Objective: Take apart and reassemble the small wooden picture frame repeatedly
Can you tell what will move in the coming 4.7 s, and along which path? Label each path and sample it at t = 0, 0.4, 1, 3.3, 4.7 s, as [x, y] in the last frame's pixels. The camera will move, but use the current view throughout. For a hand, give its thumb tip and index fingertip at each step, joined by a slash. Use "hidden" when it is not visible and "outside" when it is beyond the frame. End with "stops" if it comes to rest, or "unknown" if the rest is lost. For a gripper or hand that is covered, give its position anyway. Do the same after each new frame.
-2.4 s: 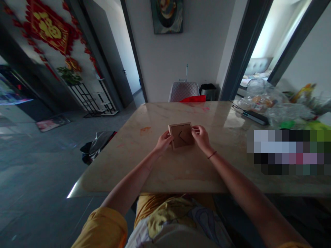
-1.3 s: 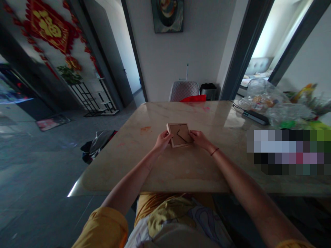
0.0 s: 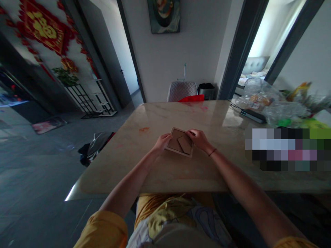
small wooden picture frame: [180, 143] [180, 142] [175, 139] [176, 138] [185, 135]
brown backing board with stand: [180, 143] [180, 142] [176, 138] [197, 131] [197, 131]
portrait photo with white back: hidden hidden hidden [176, 137] [184, 133]
right hand: [186, 132]/[187, 137] [183, 134]/[184, 133] [178, 141]/[179, 137] [186, 132]/[186, 128] [189, 131]/[183, 133]

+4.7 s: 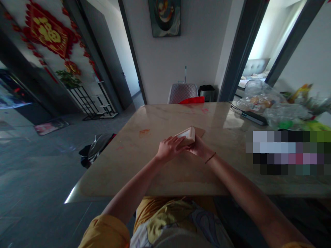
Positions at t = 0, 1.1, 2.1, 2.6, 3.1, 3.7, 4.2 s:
small wooden picture frame: [185, 137] [185, 140] [177, 131] [186, 135] [183, 136] stops
left hand: [186, 148]/[184, 138] [186, 151]/[183, 144] [174, 135]/[174, 134] [182, 146]/[183, 139] stops
right hand: [190, 133]/[184, 135] [190, 133]/[184, 132] [196, 130]/[191, 131] [193, 127]/[191, 125] [197, 124]/[192, 125] [195, 127]/[193, 127] [201, 123]/[200, 121]

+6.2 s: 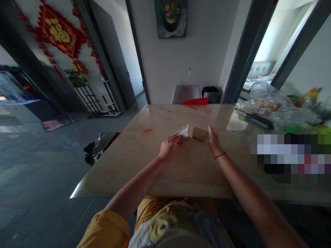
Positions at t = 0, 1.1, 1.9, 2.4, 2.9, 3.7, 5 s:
left hand: [185, 144]/[182, 137] [179, 137]/[178, 134] [181, 139]/[180, 133] [178, 135]/[177, 130] [178, 135]/[177, 130] [180, 138]/[180, 131] [184, 145]/[186, 139]
right hand: [206, 126]/[201, 125] [197, 132]/[194, 135] [198, 131]/[189, 135] [192, 134]/[191, 135] [191, 132]/[192, 128] [201, 128]/[196, 127] [212, 121]/[207, 119]

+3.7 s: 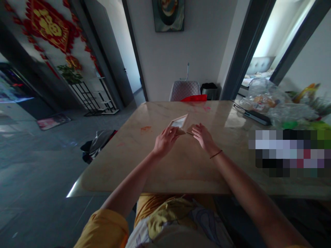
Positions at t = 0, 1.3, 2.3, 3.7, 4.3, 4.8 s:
small wooden picture frame: [179, 125] [183, 131] [183, 128] [181, 128] [178, 125] [179, 128]
portrait photo with white back: [178, 123] [184, 130] [184, 130] [181, 128] [178, 125] [180, 128]
left hand: [178, 135]/[178, 128] [182, 142]/[184, 136] [176, 132]/[176, 127] [171, 127]/[173, 124] stops
right hand: [199, 125]/[194, 124] [210, 117]/[205, 115] [192, 127]/[190, 122] [191, 127]/[192, 134] [184, 131]/[186, 134] [182, 136]/[184, 136]

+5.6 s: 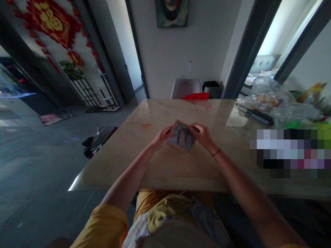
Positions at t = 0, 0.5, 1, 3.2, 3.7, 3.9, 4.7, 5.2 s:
small wooden picture frame: [182, 137] [182, 136] [182, 135] [173, 134] [172, 133] [172, 133] [183, 126] [177, 131]
portrait photo with white back: [182, 137] [182, 136] [182, 135] [173, 134] [172, 133] [172, 133] [186, 125] [176, 131]
left hand: [177, 132]/[180, 126] [173, 131]/[175, 128] [172, 131]/[174, 128] [167, 126]/[172, 121] [165, 123]/[172, 125] [165, 122]/[173, 125] [175, 129]/[174, 131] [178, 130]/[165, 116]
right hand: [189, 128]/[188, 130] [190, 126]/[190, 129] [190, 126]/[190, 127] [181, 134]/[183, 136] [181, 132]/[183, 134] [182, 132]/[183, 133] [189, 128]/[187, 134] [182, 139]/[176, 144]

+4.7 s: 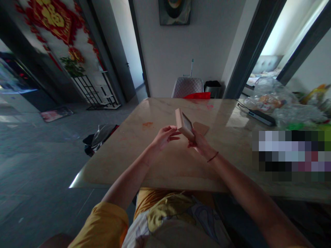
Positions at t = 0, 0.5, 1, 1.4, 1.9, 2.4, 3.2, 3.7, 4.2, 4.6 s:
small wooden picture frame: [185, 125] [179, 130] [175, 131] [175, 130] [180, 127] [180, 126] [179, 126] [172, 129] [173, 122] [174, 123]
portrait photo with white back: [188, 125] [178, 131] [175, 131] [175, 130] [180, 126] [180, 125] [179, 126] [176, 131] [173, 135] [171, 138]
left hand: [177, 128]/[176, 130] [180, 129]/[166, 115] [174, 124]/[164, 117] [170, 122]/[163, 117] [183, 134]/[174, 114] [180, 129]/[178, 122] [177, 126]/[176, 126] [156, 117]/[174, 121] [149, 117]/[169, 118] [164, 120]/[172, 121]
right hand: [191, 127]/[188, 134] [184, 139]/[177, 143] [187, 127]/[181, 137] [185, 129]/[185, 136] [188, 127]/[191, 132] [191, 124]/[188, 130] [192, 125]/[187, 130] [181, 138]/[180, 131] [183, 137]/[182, 126] [182, 136]/[184, 132]

